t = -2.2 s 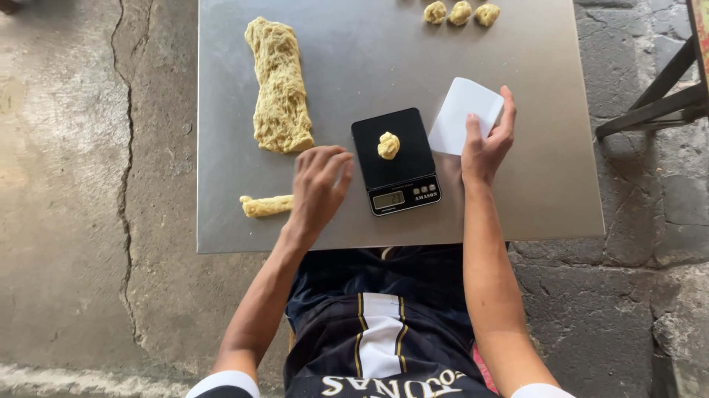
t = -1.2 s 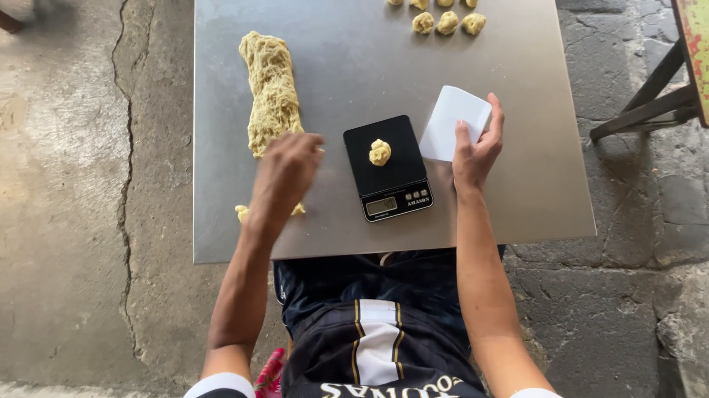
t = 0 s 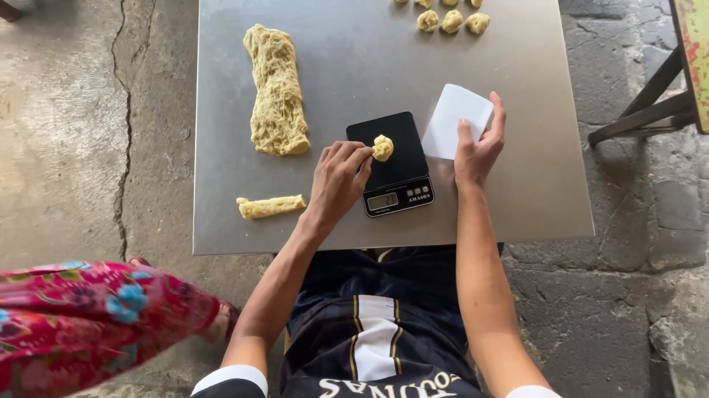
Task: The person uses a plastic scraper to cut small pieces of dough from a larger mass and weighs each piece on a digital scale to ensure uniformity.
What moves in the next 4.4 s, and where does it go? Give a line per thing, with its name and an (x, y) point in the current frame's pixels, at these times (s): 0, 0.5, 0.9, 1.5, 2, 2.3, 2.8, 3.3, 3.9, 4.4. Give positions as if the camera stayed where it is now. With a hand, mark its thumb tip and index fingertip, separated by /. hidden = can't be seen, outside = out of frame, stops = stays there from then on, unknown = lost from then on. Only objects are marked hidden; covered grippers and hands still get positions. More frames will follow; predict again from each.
left hand: (370, 159)/(372, 151) (375, 150)/(380, 137) (378, 151)/(381, 136) (378, 149)/(386, 144) (379, 147)/(379, 143) (367, 150)/(382, 151) (364, 140)/(375, 144) (374, 149)/(377, 144) (320, 139)/(323, 138) (287, 163)/(290, 145)

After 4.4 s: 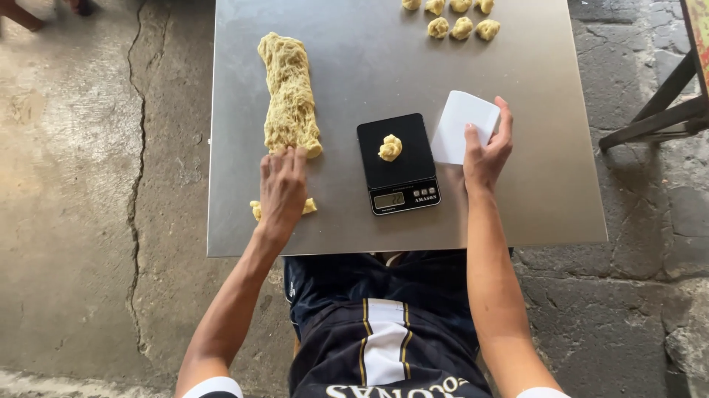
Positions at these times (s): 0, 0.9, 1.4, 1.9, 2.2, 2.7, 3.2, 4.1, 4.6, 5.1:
small yellow dough ball: (390, 148) (391, 151) (345, 144) (338, 143) (354, 135) (370, 135) (359, 116) (394, 50) (413, 30) (426, 31)
left hand: (299, 168)/(303, 150) (395, 153)/(399, 145) (325, 108)/(355, 124) (330, 103)/(359, 118) (370, 138)/(366, 106) (369, 127)/(376, 97) (356, 96)/(373, 102) (399, 29)/(408, 32) outside (431, 43)/(429, 30)

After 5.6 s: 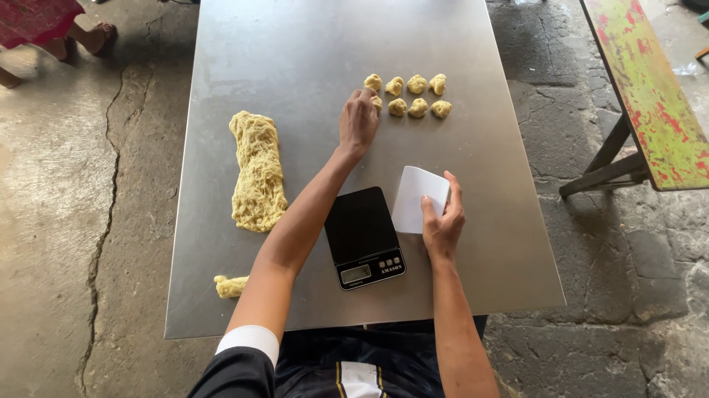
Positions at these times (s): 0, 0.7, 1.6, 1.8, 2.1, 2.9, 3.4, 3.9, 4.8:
short yellow dough strip: (234, 286) (234, 286) (234, 286) (234, 286) (234, 286) (234, 286) (234, 286) (234, 286) (253, 296)
white plastic dough scraper: (421, 200) (422, 200) (423, 200) (422, 199) (426, 200) (436, 207) stops
left hand: (370, 104)/(375, 97) (367, 104)/(370, 97) (363, 106)/(360, 101) (304, 141)/(299, 130) (301, 276)/(304, 262) (379, 314)/(388, 287) (413, 308)/(403, 263) (408, 316)/(409, 272) (306, 277)/(306, 272)
right hand: (426, 199)/(445, 174) (427, 199)/(446, 175) (428, 199)/(448, 173) (428, 200)/(450, 176) (433, 200)/(456, 179) (443, 208)/(468, 191) stops

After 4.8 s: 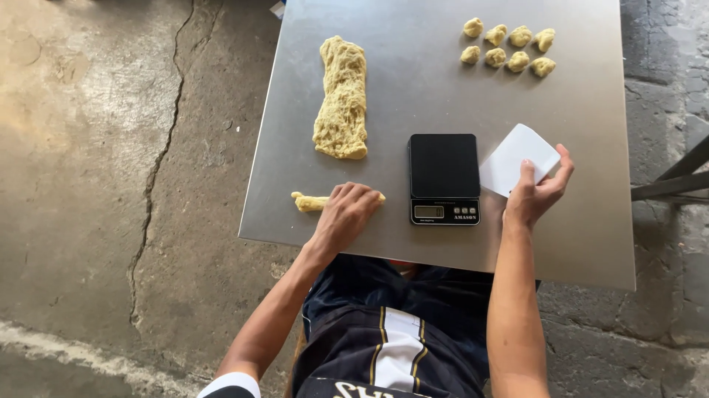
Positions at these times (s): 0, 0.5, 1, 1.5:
left hand: (379, 201)/(380, 197) (320, 211)/(319, 195) (358, 210)/(366, 193) (368, 206)/(377, 189)

